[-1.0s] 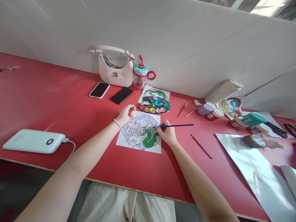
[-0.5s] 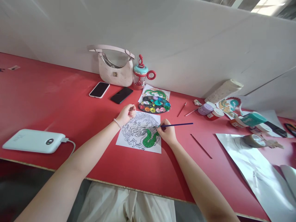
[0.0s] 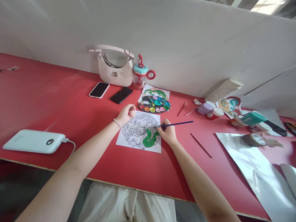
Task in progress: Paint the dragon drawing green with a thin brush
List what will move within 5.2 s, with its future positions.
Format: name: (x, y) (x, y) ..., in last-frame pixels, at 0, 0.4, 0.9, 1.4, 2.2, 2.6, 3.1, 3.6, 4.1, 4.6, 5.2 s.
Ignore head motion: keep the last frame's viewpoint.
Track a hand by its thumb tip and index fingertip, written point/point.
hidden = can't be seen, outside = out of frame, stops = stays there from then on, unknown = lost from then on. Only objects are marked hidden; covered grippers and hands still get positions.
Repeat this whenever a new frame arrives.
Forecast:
left hand: (133, 105)/(132, 110) (134, 105)/(132, 110) (134, 105)/(132, 110) (134, 105)/(132, 110) (134, 105)/(132, 110) (134, 105)/(132, 110) (134, 105)/(132, 110) (134, 105)/(132, 110) (134, 106)/(132, 110) (134, 106)/(133, 110) (146, 123)/(150, 124)

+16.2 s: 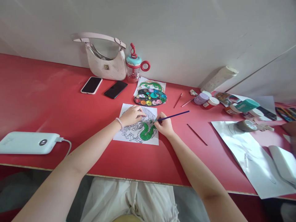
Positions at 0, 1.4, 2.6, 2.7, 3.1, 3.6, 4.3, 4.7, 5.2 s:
thin dark blue paintbrush: (171, 116) (171, 117) (172, 116) (175, 116) (176, 129) (174, 133) (177, 130) stops
left hand: (141, 116)/(147, 117) (141, 116)/(147, 117) (141, 116)/(146, 116) (141, 116)/(147, 117) (141, 116)/(147, 117) (141, 112)/(145, 113) stops

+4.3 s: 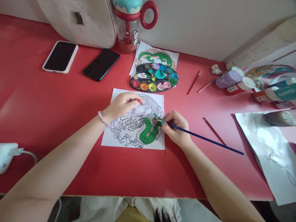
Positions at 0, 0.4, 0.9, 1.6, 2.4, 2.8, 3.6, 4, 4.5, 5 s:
left hand: (139, 101)/(143, 105) (138, 101)/(143, 106) (139, 102)/(143, 106) (142, 105)/(145, 110) stops

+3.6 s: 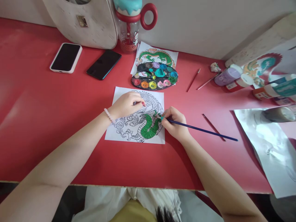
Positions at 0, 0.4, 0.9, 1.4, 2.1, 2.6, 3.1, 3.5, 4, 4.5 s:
thin dark blue paintbrush: (195, 128) (195, 127) (195, 127) (195, 128) (194, 128) (194, 129) (195, 130) (197, 126) (193, 123) (194, 122)
right hand: (164, 120)/(168, 120) (164, 120)/(167, 120) (163, 119)/(168, 120) (165, 119)/(168, 119) (165, 118)/(168, 118) (165, 118)/(168, 118) (165, 118)/(169, 119) (167, 114)/(169, 115) (161, 110)/(164, 118) (162, 109)/(165, 119)

